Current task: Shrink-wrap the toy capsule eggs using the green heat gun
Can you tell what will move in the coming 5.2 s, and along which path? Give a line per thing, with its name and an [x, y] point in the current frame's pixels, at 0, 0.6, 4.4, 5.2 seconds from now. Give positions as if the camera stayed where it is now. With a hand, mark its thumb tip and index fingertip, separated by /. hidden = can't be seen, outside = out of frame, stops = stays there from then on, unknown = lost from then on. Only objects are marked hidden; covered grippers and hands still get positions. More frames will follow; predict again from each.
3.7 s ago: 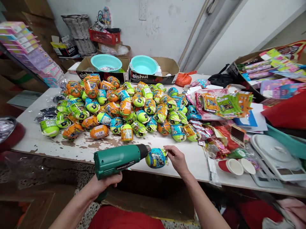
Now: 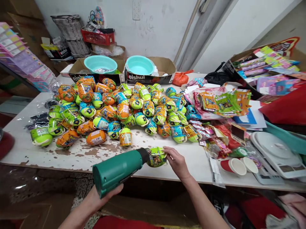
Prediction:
green heat gun: hidden [119, 167] [94, 198] [101, 176]
green egg with blue wrapper: [178, 134] [178, 134] [133, 165] [151, 150]
right hand: [167, 153]/[163, 151] [162, 163]/[163, 161] [142, 155]/[140, 152] [155, 153]/[156, 148]

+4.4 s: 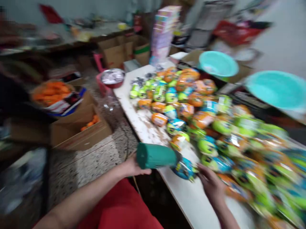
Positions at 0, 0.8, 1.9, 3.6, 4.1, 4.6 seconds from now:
green heat gun: [156, 156] [167, 150] [186, 170] hidden [191, 180] [194, 175]
green egg with blue wrapper: [185, 169] [212, 181] [211, 202] hidden hidden hidden
orange egg with orange wrapper: [234, 189] [234, 189] [234, 189] [220, 200] [221, 201] [227, 210]
left hand: [154, 172]/[152, 170] [168, 167]/[165, 168] [188, 188]/[178, 183] unknown
right hand: [201, 174]/[199, 168] [214, 188]/[217, 186] [219, 209]/[218, 207] [226, 216]/[224, 213] [234, 220]/[233, 213] [244, 226]/[240, 215]

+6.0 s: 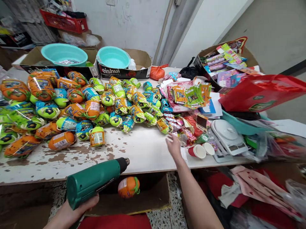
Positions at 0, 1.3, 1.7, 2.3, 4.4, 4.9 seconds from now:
green heat gun: [95, 181] [91, 173] [83, 169] [71, 162] hidden hidden
green egg with orange wrapper: [164, 125] [124, 142] [116, 132] [114, 138] hidden hidden
green egg with orange wrapper: [97, 137] [97, 137] [97, 137] [97, 137] [101, 138] [111, 145]
left hand: [98, 194]/[94, 200] [94, 180]/[88, 174] unknown
right hand: [164, 140]/[164, 134] [130, 145]/[131, 143] [118, 139]/[121, 138] [122, 134]/[118, 136] [94, 132]/[99, 127] [118, 141]/[114, 135]

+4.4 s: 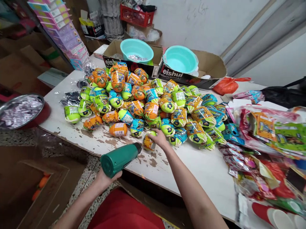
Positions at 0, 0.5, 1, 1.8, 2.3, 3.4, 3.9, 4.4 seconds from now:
green heat gun: hidden hidden hidden [138, 162] [150, 172] hidden [172, 172] hidden
green egg with orange wrapper: [150, 141] [161, 154] [164, 158] [179, 168] [187, 170] [155, 171] hidden hidden
green egg with orange wrapper: [196, 132] [196, 132] [196, 132] [196, 132] [196, 132] [197, 143] [194, 160] [193, 168]
right hand: [149, 135]/[151, 130] [171, 155]/[167, 146] [178, 164]/[172, 164] [184, 185]/[190, 183] [189, 187]/[191, 186] [208, 155]/[208, 152] [208, 169]/[205, 164] [211, 170]/[209, 167]

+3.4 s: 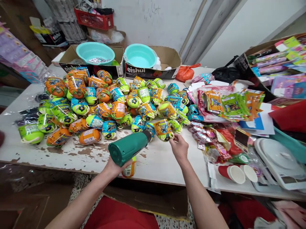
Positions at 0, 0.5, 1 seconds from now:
green egg with orange wrapper: [164, 130] [163, 146] [162, 153]
right hand: [172, 138]/[172, 135] [171, 150]/[170, 147] [173, 150]/[172, 148]

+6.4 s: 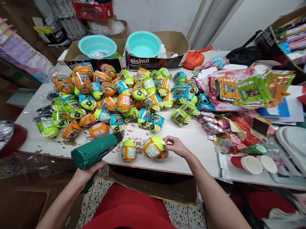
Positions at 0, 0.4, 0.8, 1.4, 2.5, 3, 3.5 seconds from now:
green heat gun: [96, 151] [96, 155] [98, 153] [100, 166] [131, 141] [131, 166] [128, 168]
green egg with orange wrapper: [153, 147] [149, 176] [162, 183] hidden hidden hidden hidden
green egg with blue wrapper: [156, 123] [156, 123] [156, 123] [156, 123] [164, 133] [166, 148] [167, 168]
left hand: [105, 160]/[103, 164] [105, 165]/[103, 170] [106, 164]/[105, 166] [113, 175]/[112, 177] [134, 153]/[131, 155] [133, 180]/[130, 174] [128, 182]/[128, 174]
right hand: [163, 147]/[166, 145] [162, 181]/[161, 181] [165, 184]/[165, 186] [125, 169]/[125, 149] [169, 138]/[169, 137] [171, 156]/[170, 154] [180, 166]/[177, 161]

